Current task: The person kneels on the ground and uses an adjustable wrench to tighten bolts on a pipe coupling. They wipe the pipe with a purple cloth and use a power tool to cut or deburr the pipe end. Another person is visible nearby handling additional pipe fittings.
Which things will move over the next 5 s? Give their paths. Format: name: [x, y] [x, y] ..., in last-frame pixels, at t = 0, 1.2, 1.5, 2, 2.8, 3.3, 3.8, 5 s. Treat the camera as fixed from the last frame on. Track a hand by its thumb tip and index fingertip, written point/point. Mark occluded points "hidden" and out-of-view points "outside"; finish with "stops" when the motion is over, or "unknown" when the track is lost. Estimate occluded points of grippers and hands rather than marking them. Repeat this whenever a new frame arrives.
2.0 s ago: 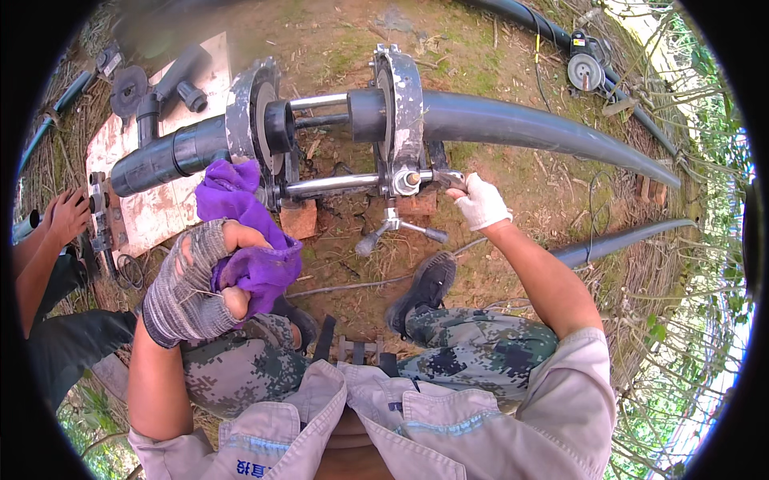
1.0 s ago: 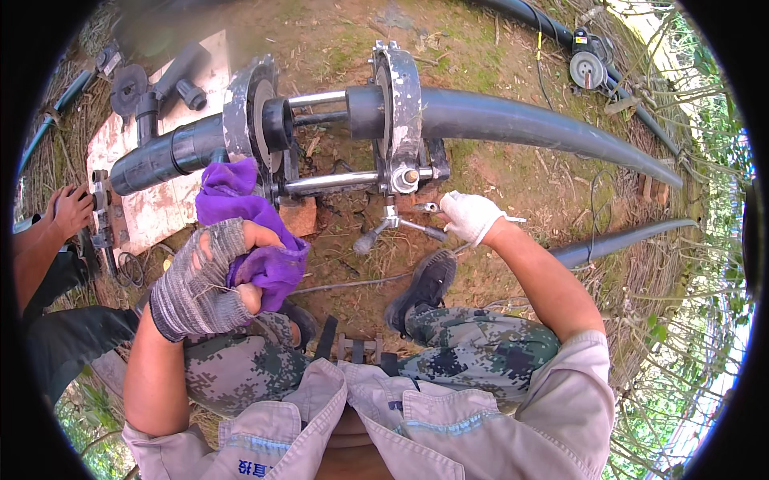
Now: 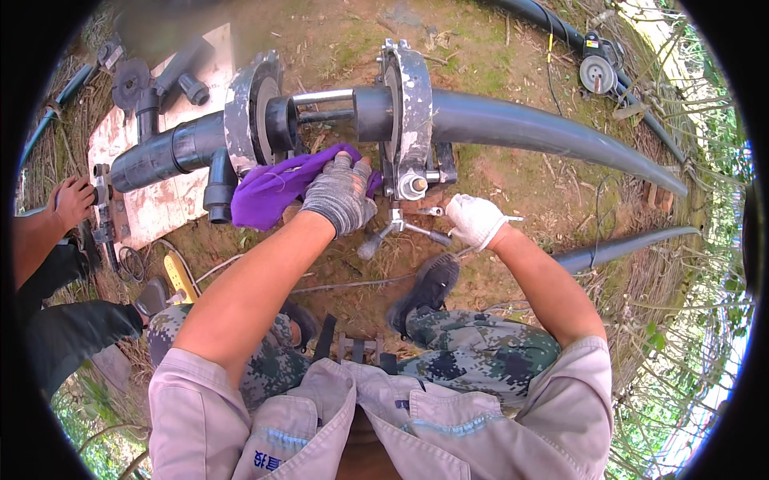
purple cloth: [284, 186] [287, 187] [283, 190] [279, 190] [280, 188] [308, 221] [270, 228] [367, 234]
silver adjustable wrench: [471, 215] [467, 210] [454, 237] [433, 228] [432, 229] hidden hidden [467, 248]
chipped gray pipe clamp ring: [410, 114] [410, 114] [410, 114] [410, 114] [410, 114] [410, 114] [410, 114] [391, 115]
left hand: [368, 201]/[363, 161] [382, 199]/[370, 164] [377, 202]/[364, 163] [371, 200]/[362, 163] [365, 198]/[360, 159] [351, 271]/[331, 230] [326, 280]/[310, 257] [377, 268]/[377, 248]
right hand: [452, 227]/[451, 211] [444, 203]/[447, 209] [413, 211]/[413, 214] [407, 210]/[411, 216] [403, 210]/[416, 220] [420, 239]/[433, 232] [420, 241]/[436, 234] [423, 246]/[432, 242]

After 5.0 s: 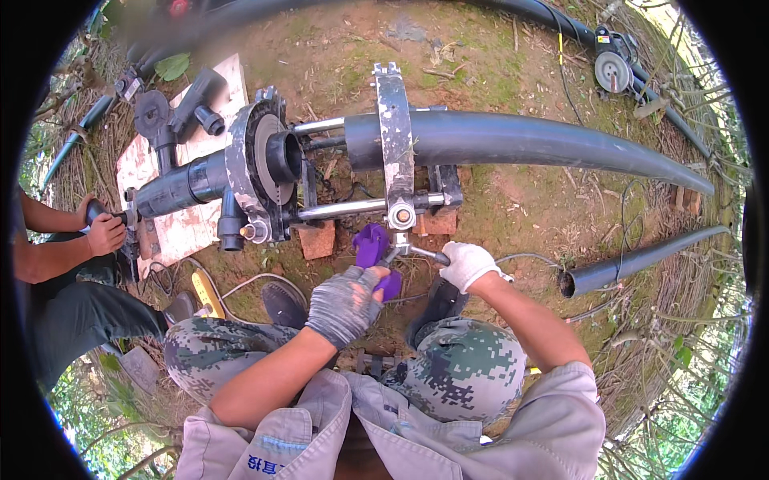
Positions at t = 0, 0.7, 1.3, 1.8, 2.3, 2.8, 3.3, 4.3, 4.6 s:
purple cloth: [375, 258] [388, 264] [377, 258] [367, 276] [311, 182] [330, 162] [326, 186] [306, 182] [314, 156]
three-spoke metal crank handle: [402, 248] [390, 243] [400, 254] [387, 253] [365, 251] stops
chipped gray pipe clamp ring: [395, 139] [360, 135] [395, 138] [390, 134] stops
long black plastic pipe: [529, 140] [567, 141] [538, 143] [525, 127] stops
left hand: [384, 291]/[385, 271] [406, 280]/[399, 258] [446, 283]/[437, 267] [394, 355]/[370, 250] [275, 105]/[262, 96] [278, 113]/[265, 102] [274, 110]/[266, 104] [269, 120]/[263, 111] [300, 157]/[285, 112]
right hand: [437, 267]/[447, 262] [412, 265]/[422, 256] [420, 272]/[425, 261] [400, 318]/[384, 256] [298, 137]/[305, 120] [326, 199]/[333, 164] [330, 157]/[321, 172] [305, 163]/[318, 167] [354, 124]/[330, 129]

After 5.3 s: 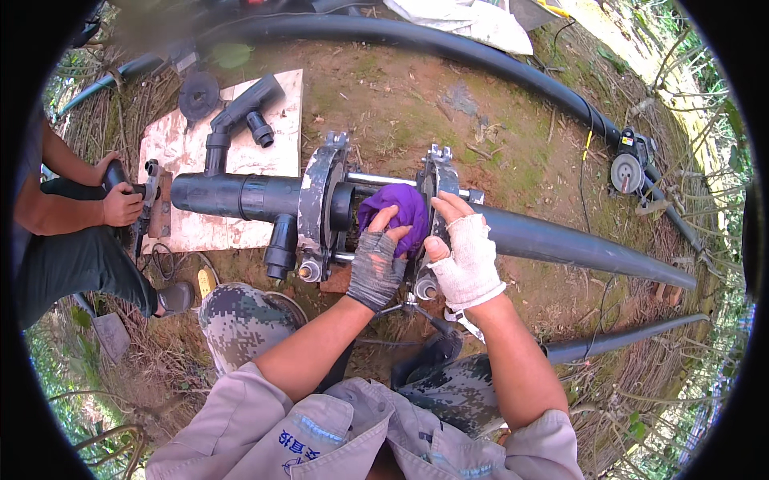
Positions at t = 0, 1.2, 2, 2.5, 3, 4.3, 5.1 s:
purple cloth: [396, 216] [408, 276] [391, 261] [392, 242] [383, 228] [352, 351] [315, 296]
left hand: [400, 254]/[405, 227] [394, 230]/[391, 227] [404, 233]/[395, 224] [390, 211]/[385, 205] [420, 241]/[406, 207] [361, 348]/[363, 346] [386, 353]/[380, 330]
right hand: [423, 244]/[440, 202] [435, 219]/[449, 185] [431, 217]/[444, 185] [441, 222]/[450, 191] [441, 221]/[450, 189] [494, 262]/[502, 253] [442, 337]/[455, 326]

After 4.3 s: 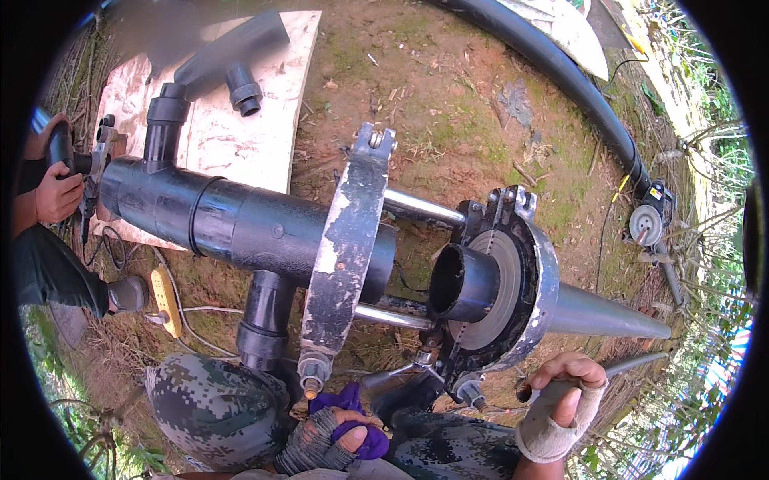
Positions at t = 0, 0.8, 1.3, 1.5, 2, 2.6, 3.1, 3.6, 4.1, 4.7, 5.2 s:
purple cloth: [351, 420] [301, 344] [318, 338] [324, 324] outside [63, 238] [182, 212] [176, 219] stops
three-spoke metal crank handle: [421, 364] [425, 360] [421, 362] [420, 361] [421, 354] [426, 345] [426, 338] [427, 346] [419, 371] stops
left hand: [370, 437]/[367, 421] [391, 425]/[385, 396] [348, 348]/[348, 330] [328, 338]/[317, 321] unknown
right hand: [572, 392]/[571, 365] [448, 392]/[461, 379] [441, 394]/[455, 377] [436, 392]/[453, 371] [434, 382]/[447, 361] [435, 375]/[452, 358] [435, 366]/[449, 347] [441, 389]/[459, 365] [398, 454]/[409, 418] [399, 477]/[409, 458] outside/[414, 459]

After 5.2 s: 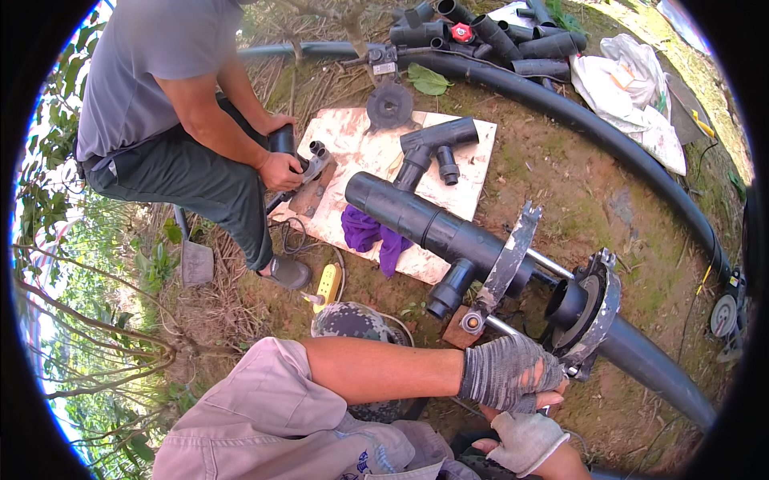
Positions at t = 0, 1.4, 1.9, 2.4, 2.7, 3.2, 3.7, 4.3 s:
gray electric pipe facing tool: [727, 311] [727, 311] [727, 311] [727, 311] [727, 311] [727, 311] [730, 313] [729, 201]
left hand: [553, 402]/[548, 394] [511, 424]/[537, 408] [549, 395]/[570, 362] [537, 388]/[551, 358] [629, 324]/[636, 297] [582, 302]/[578, 275] [585, 301]/[584, 263] [615, 302]/[609, 272]
right hand: [479, 446]/[498, 429] [438, 477]/[448, 461] [453, 464]/[459, 438] [436, 455]/[442, 454] outside [722, 343]/[719, 348] [738, 300]/[738, 309] unknown

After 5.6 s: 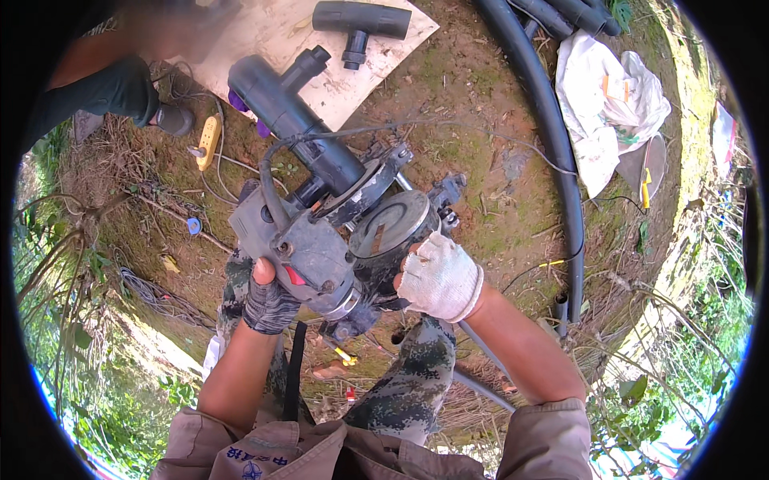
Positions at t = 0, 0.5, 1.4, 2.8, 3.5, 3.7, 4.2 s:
gray electric pipe facing tool: [336, 254] [328, 260] [344, 195] [369, 214] [374, 207] [378, 194] [394, 185]
three-spoke metal crank handle: hidden hidden hidden [344, 261] [341, 243] [350, 246] [350, 257]
chipped gray pipe clamp ring: [439, 210] [439, 210] [439, 210] [439, 210] [407, 248] [405, 265] [386, 288]
long black plastic pipe: [464, 314] [464, 314] [464, 314] [464, 314] [461, 281] [471, 294] [468, 311]
left hand: [254, 261]/[299, 222] [260, 270]/[290, 236] [331, 174]/[314, 168] [399, 207]/[405, 181] [417, 211]/[425, 173] [415, 177]/[427, 140] [412, 136]/[418, 97]
right hand: [412, 295]/[407, 286] [390, 284]/[387, 277] [382, 291]/[394, 226] [340, 282]/[350, 282] [345, 245]/[353, 247] [353, 260]/[366, 258] [341, 265]/[349, 264]

